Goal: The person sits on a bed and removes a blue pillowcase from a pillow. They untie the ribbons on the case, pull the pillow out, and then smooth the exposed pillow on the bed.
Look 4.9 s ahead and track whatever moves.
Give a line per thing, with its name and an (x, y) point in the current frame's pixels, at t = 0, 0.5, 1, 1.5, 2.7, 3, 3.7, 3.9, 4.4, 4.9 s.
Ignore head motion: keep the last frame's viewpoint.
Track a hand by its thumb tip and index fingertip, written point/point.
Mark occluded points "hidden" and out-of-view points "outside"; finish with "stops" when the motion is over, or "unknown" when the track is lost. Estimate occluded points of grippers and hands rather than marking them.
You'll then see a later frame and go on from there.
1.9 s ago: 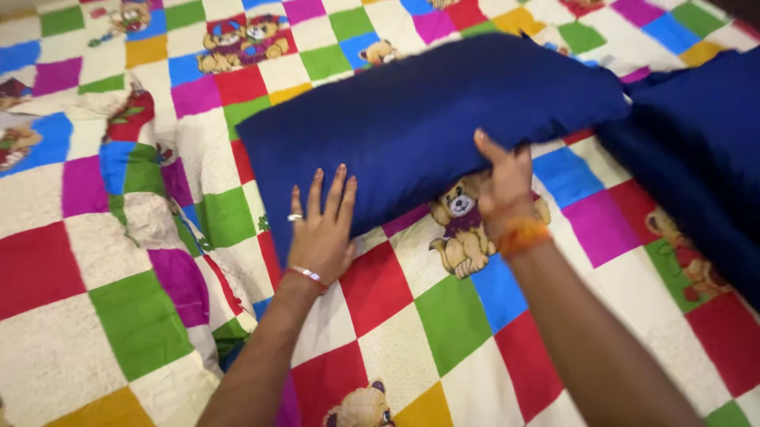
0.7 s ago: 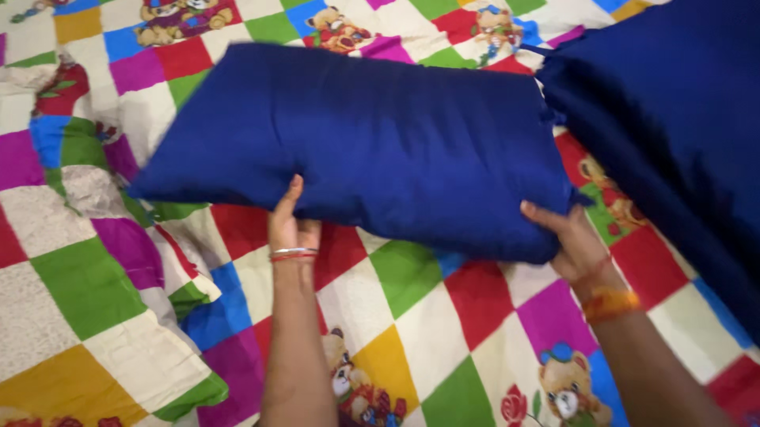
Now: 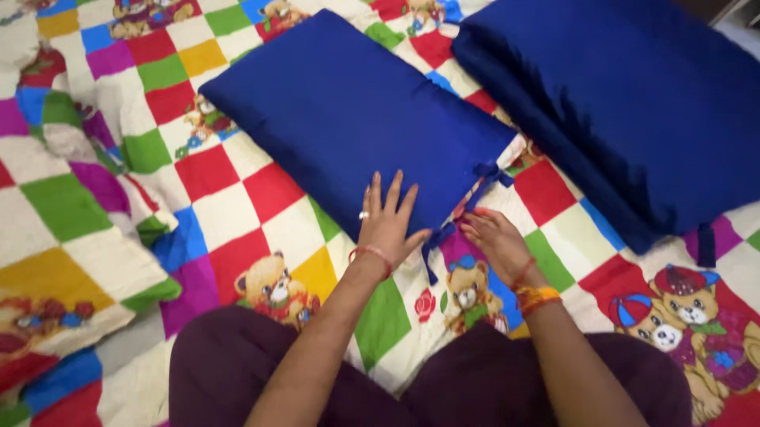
blue satin pillowcase with ribbon ties: (356, 130) (369, 133) (364, 128) (364, 129) (363, 128) (365, 129) (367, 127) (364, 125) (368, 128) (377, 124)
left hand: (428, 233)/(414, 185) (427, 237)/(425, 194) (421, 235)/(425, 194) (420, 236)/(423, 193) (444, 235)/(450, 191) (444, 233)/(449, 190) (436, 213)/(432, 185) (440, 215)/(425, 187) (439, 211)/(428, 188) (446, 219)/(431, 194)
right hand: (481, 222)/(476, 210) (440, 247)/(438, 245) (452, 254)/(444, 241) (493, 239)/(487, 224) (455, 243)/(448, 228) (490, 213)/(488, 210) (473, 227)/(469, 211) (441, 241)/(446, 221) (546, 196)/(540, 207) (553, 173)/(552, 181)

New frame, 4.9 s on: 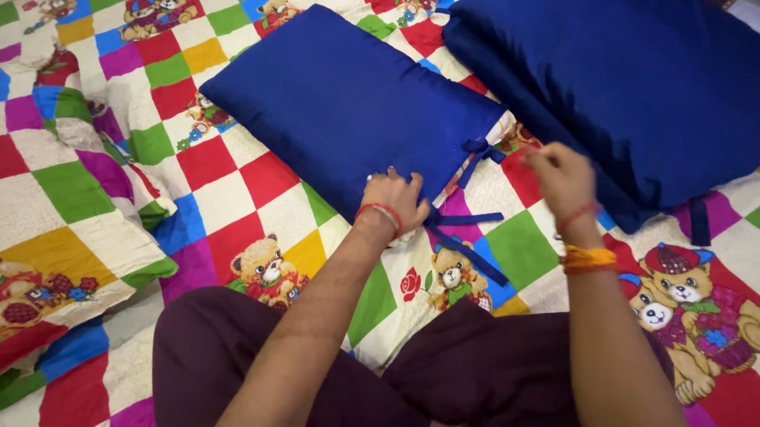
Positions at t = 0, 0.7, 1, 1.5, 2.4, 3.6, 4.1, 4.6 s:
left hand: (423, 203)/(409, 178) (456, 173)/(463, 133) (458, 167)/(460, 130) (456, 169)/(463, 134) (454, 179)/(465, 146) (454, 182)/(467, 140) stops
right hand: (529, 154)/(529, 163) (467, 175)/(466, 184) (493, 161)/(483, 171) (516, 161)/(515, 177) (471, 168)/(473, 135) (616, 109)/(613, 113) (619, 99)/(628, 91) (478, 170)/(485, 149)

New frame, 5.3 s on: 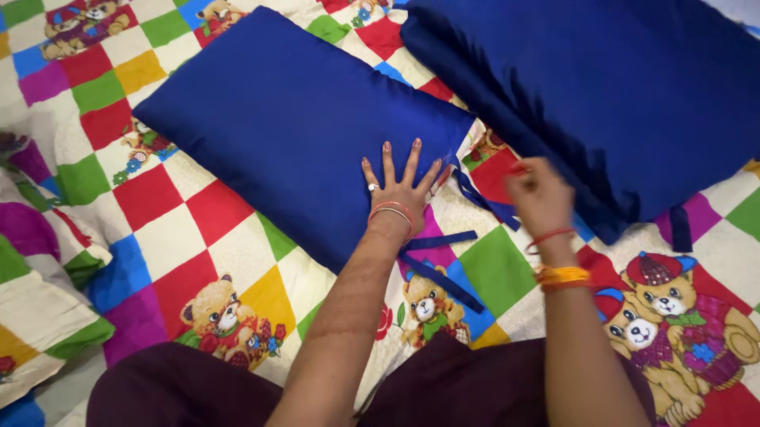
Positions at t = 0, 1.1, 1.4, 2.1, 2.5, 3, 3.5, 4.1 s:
blue satin pillowcase with ribbon ties: (306, 133) (310, 129) (310, 131) (303, 136) (300, 137) (297, 133) (291, 125) (281, 109)
cream pillow with pink stripes: (470, 140) (470, 140) (470, 140) (414, 215) (409, 211) (406, 204) (382, 212) (351, 189)
left hand: (418, 204)/(440, 160) (332, 203)/(353, 184) (330, 203)/(352, 188) (379, 228)/(356, 196) (353, 245)/(332, 219) (336, 251)/(288, 219) (297, 233)/(290, 209) (282, 224)/(271, 193)
right hand: (512, 177)/(516, 169) (462, 184)/(464, 155) (478, 176)/(483, 167) (396, 242)/(402, 240) (397, 239)/(396, 233) (380, 238)/(395, 217) (365, 230)/(362, 225) (322, 199)/(322, 197)

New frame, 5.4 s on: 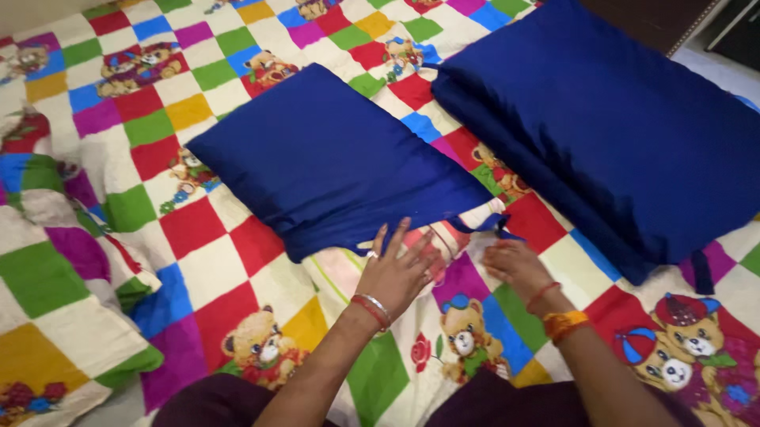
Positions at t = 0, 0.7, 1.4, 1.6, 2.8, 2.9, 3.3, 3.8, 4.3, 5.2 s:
blue satin pillowcase with ribbon ties: (332, 164) (326, 165) (308, 158) (314, 159) (295, 159) (296, 161) (302, 158) (307, 158) (259, 152) (260, 173)
cream pillow with pink stripes: (398, 255) (421, 248) (417, 236) (413, 247) (387, 253) (385, 252) (391, 248) (387, 242) (439, 191) (485, 204)
left hand: (427, 271)/(434, 249) (485, 196)/(493, 192) (390, 170)/(403, 149) (414, 216)/(420, 186) (295, 258)/(280, 244) (289, 255)/(278, 245) (292, 255)/(274, 251) (274, 240)/(260, 223) (253, 142)/(258, 105) (368, 194)/(271, 186)
right hand: (496, 261)/(492, 243) (484, 223)/(475, 216) (477, 232)/(492, 217) (474, 235)/(507, 207) (312, 290)/(319, 238) (308, 298)/(318, 241) (305, 274)/(307, 242) (311, 257)/(313, 242) (497, 147)/(474, 126) (355, 199)/(359, 125)

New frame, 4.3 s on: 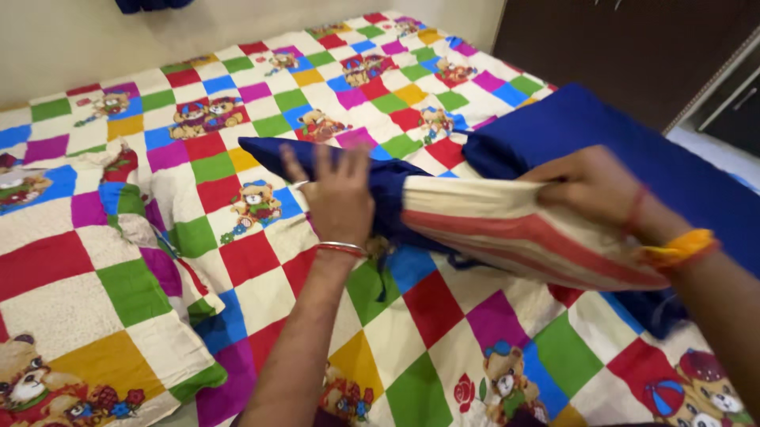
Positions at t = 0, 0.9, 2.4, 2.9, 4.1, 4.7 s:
blue satin pillowcase with ribbon ties: (356, 187) (361, 212) (373, 190) (393, 201) (354, 200) (354, 196)
cream pillow with pink stripes: (499, 225) (543, 232) (544, 242) (521, 250) (488, 270) (463, 264)
left hand: (352, 179)/(361, 152) (438, 225)/(362, 214) (407, 287)/(376, 277) (428, 279)/(384, 260) (352, 273)/(303, 249) (294, 260)/(288, 241)
right hand: (544, 195)/(524, 178) (432, 227)/(442, 172) (438, 249)/(432, 209) (440, 285)/(431, 254) (352, 283)/(352, 245) (379, 281)/(351, 264)

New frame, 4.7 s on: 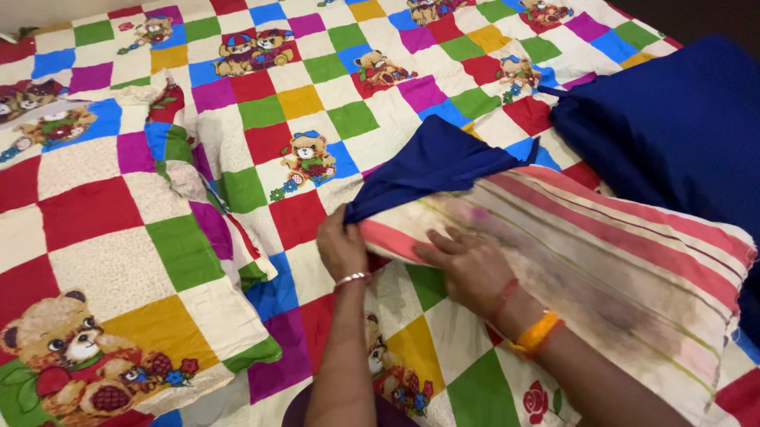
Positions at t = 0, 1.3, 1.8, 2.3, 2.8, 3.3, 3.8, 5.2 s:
blue satin pillowcase with ribbon ties: (433, 166) (377, 109) (341, 180) stops
cream pillow with pink stripes: (564, 267) (536, 265) (557, 304) (563, 314) (572, 213) (505, 287) (509, 267) (509, 267)
left hand: (348, 228)/(342, 207) (338, 59)/(330, 49) (489, 211)/(493, 142) (492, 212)/(515, 159) (462, 229)/(474, 221) (422, 272)/(399, 231) (493, 283)/(471, 231) (419, 203)/(395, 166)
right hand: (450, 269)/(420, 247) (538, 202)/(563, 195) (571, 239)/(564, 185) (685, 257)/(672, 204) (679, 259)/(650, 239) (580, 309)/(612, 268) (578, 271)/(631, 231) (433, 247)/(437, 210)

